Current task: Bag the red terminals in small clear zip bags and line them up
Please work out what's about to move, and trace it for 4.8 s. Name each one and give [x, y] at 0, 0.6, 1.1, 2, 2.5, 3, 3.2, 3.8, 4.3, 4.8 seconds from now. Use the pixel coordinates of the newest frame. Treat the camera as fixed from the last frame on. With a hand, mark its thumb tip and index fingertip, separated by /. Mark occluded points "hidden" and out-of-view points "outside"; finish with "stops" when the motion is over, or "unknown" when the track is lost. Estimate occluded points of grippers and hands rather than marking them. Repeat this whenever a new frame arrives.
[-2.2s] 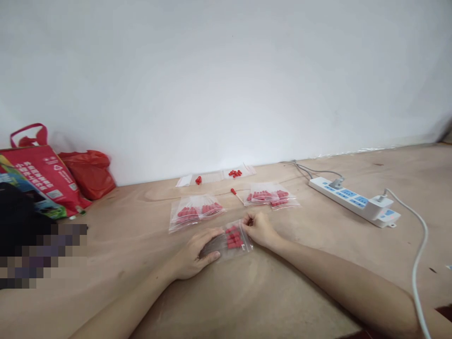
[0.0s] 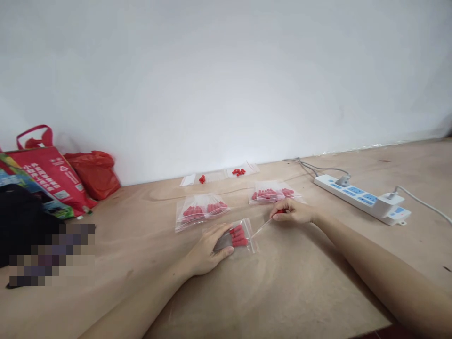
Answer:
clear zip bag of red terminals: [237, 237] [235, 235] [235, 236] [236, 241] [241, 228] [236, 216] [237, 213] [235, 209] stops
red terminal with metal pin: [274, 216] [263, 232] [249, 237] hidden hidden hidden hidden hidden hidden hidden
clear zip bag of red terminals: [215, 206] [215, 206] [215, 206] [215, 206] [202, 202] [196, 209] stops
left hand: [231, 248]/[233, 226] [233, 251]/[232, 226] [233, 252]/[234, 228] [226, 232]/[233, 222] [216, 214]/[222, 211] [236, 242]/[237, 217] [234, 235]/[240, 223] [222, 225]/[227, 224] [223, 223]/[225, 223] [241, 221]/[242, 221]
right hand: [274, 220]/[272, 223] [257, 242]/[257, 242] [250, 247]/[251, 233] [256, 231]/[245, 219] [258, 217]/[257, 219] [254, 225]/[249, 223] [254, 227]/[245, 220] [251, 220]/[250, 221] [251, 217]/[254, 222] [245, 219]/[247, 222]

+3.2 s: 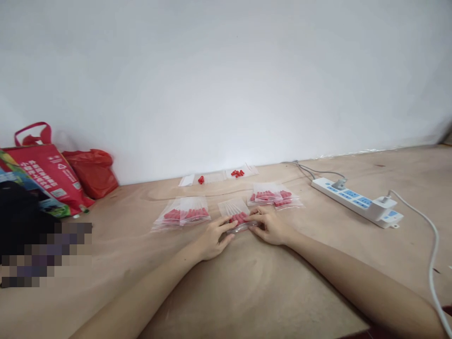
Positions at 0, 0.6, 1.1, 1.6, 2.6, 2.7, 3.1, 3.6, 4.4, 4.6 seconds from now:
clear zip bag of red terminals: [236, 214] [234, 210] [234, 210] [232, 208] [232, 203] stops
clear zip bag of red terminals: [195, 211] [195, 211] [195, 211] [195, 211] [195, 211] [195, 211] [199, 210] [202, 224] [240, 211] [238, 210]
left hand: [232, 236]/[239, 224] [221, 225]/[225, 225] [222, 224]/[223, 224] [239, 222]/[241, 222] [222, 211]/[223, 213] [223, 210]/[222, 213] [193, 224]/[198, 213] [194, 222]/[197, 223] [235, 227]/[239, 219] [227, 220]/[231, 222]
right hand: [253, 228]/[243, 221] [250, 221]/[248, 222] [249, 218]/[252, 223] [244, 220]/[246, 223] [250, 210]/[248, 213] [250, 210]/[248, 212] [252, 213]/[249, 212] [245, 225]/[237, 216] [250, 220]/[242, 214] [251, 218]/[245, 213]

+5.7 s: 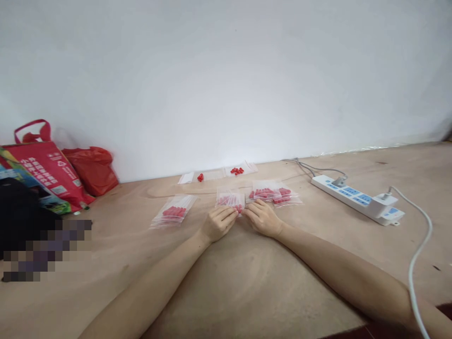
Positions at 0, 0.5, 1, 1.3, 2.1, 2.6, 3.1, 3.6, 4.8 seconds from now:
clear zip bag of red terminals: [232, 204] [233, 204] [234, 203] [235, 203] [214, 199] stops
clear zip bag of red terminals: [174, 210] [174, 210] [174, 210] [174, 210] [183, 208] [178, 210] [227, 213] [233, 211] [235, 209]
left hand: [237, 217]/[240, 215] [232, 218]/[234, 218] [216, 215]/[220, 214] [222, 204]/[220, 198] [193, 198]/[188, 195] [182, 210]/[172, 201] [223, 208]/[212, 197] [232, 221]/[223, 204] [237, 221]/[239, 219]
right hand: [247, 214]/[242, 215] [245, 215]/[241, 218] [251, 210]/[247, 214] [252, 212]/[249, 215] [250, 219]/[245, 213] [250, 219]/[245, 213] [247, 215]/[244, 206] [248, 217]/[244, 218] [242, 218]/[244, 220]

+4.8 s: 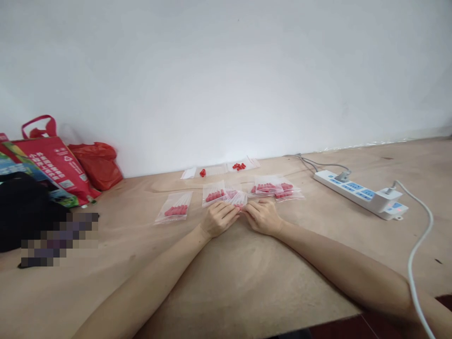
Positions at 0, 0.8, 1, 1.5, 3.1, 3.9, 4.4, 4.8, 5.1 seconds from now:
clear zip bag of red terminals: [237, 202] [236, 200] [236, 199] [234, 200] [202, 195] stops
clear zip bag of red terminals: [175, 208] [175, 208] [175, 208] [175, 208] [176, 208] [231, 210] [238, 201] stops
left hand: [239, 215]/[240, 213] [237, 212]/[238, 212] [236, 211]/[237, 212] [223, 207]/[224, 209] [181, 207]/[169, 199] [233, 210]/[226, 197] [235, 217]/[230, 201] [229, 213]/[233, 214] [238, 213]/[242, 212]

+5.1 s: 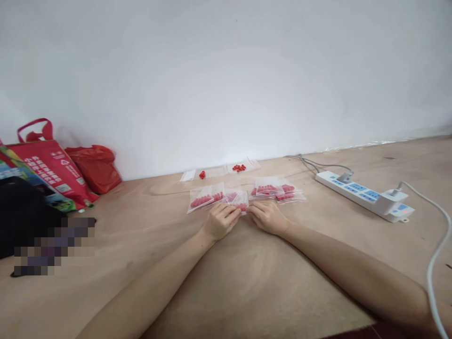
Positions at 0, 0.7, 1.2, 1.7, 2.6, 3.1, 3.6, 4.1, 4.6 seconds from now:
clear zip bag of red terminals: [237, 202] [236, 203] [236, 200] [185, 191] [178, 206] stops
clear zip bag of red terminals: [266, 187] [266, 187] [266, 187] [264, 190] [261, 189] [238, 203] stops
left hand: [239, 216]/[242, 216] [227, 215]/[230, 217] [217, 203]/[220, 202] [191, 195]/[178, 180] [220, 213]/[223, 205] [232, 214]/[237, 208] [226, 212]/[227, 214] [235, 211]/[238, 209] [241, 213]/[243, 214]
right hand: [250, 212]/[247, 214] [250, 213]/[245, 215] [257, 207]/[254, 210] [266, 200]/[262, 192] [268, 191]/[268, 192] [248, 212]/[248, 214] [254, 207]/[251, 208] [251, 209]/[251, 211] [249, 213]/[250, 215]

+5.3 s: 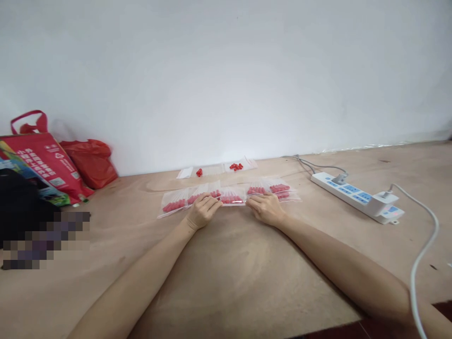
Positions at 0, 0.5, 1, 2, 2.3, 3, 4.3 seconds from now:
clear zip bag of red terminals: [256, 189] [257, 191] [262, 191] [225, 223] [224, 230] [223, 233] [226, 223]
left hand: [219, 205]/[223, 206] [234, 201]/[239, 198] [232, 200]/[237, 196] [218, 232]/[225, 229] [215, 234]/[220, 233] [215, 241]/[216, 243] [213, 230]/[215, 232]
right hand: [251, 204]/[249, 207] [261, 200]/[258, 192] [269, 187]/[269, 188] [242, 222]/[242, 223] [245, 236]/[239, 228] [245, 236]/[241, 236] [247, 227]/[245, 231]

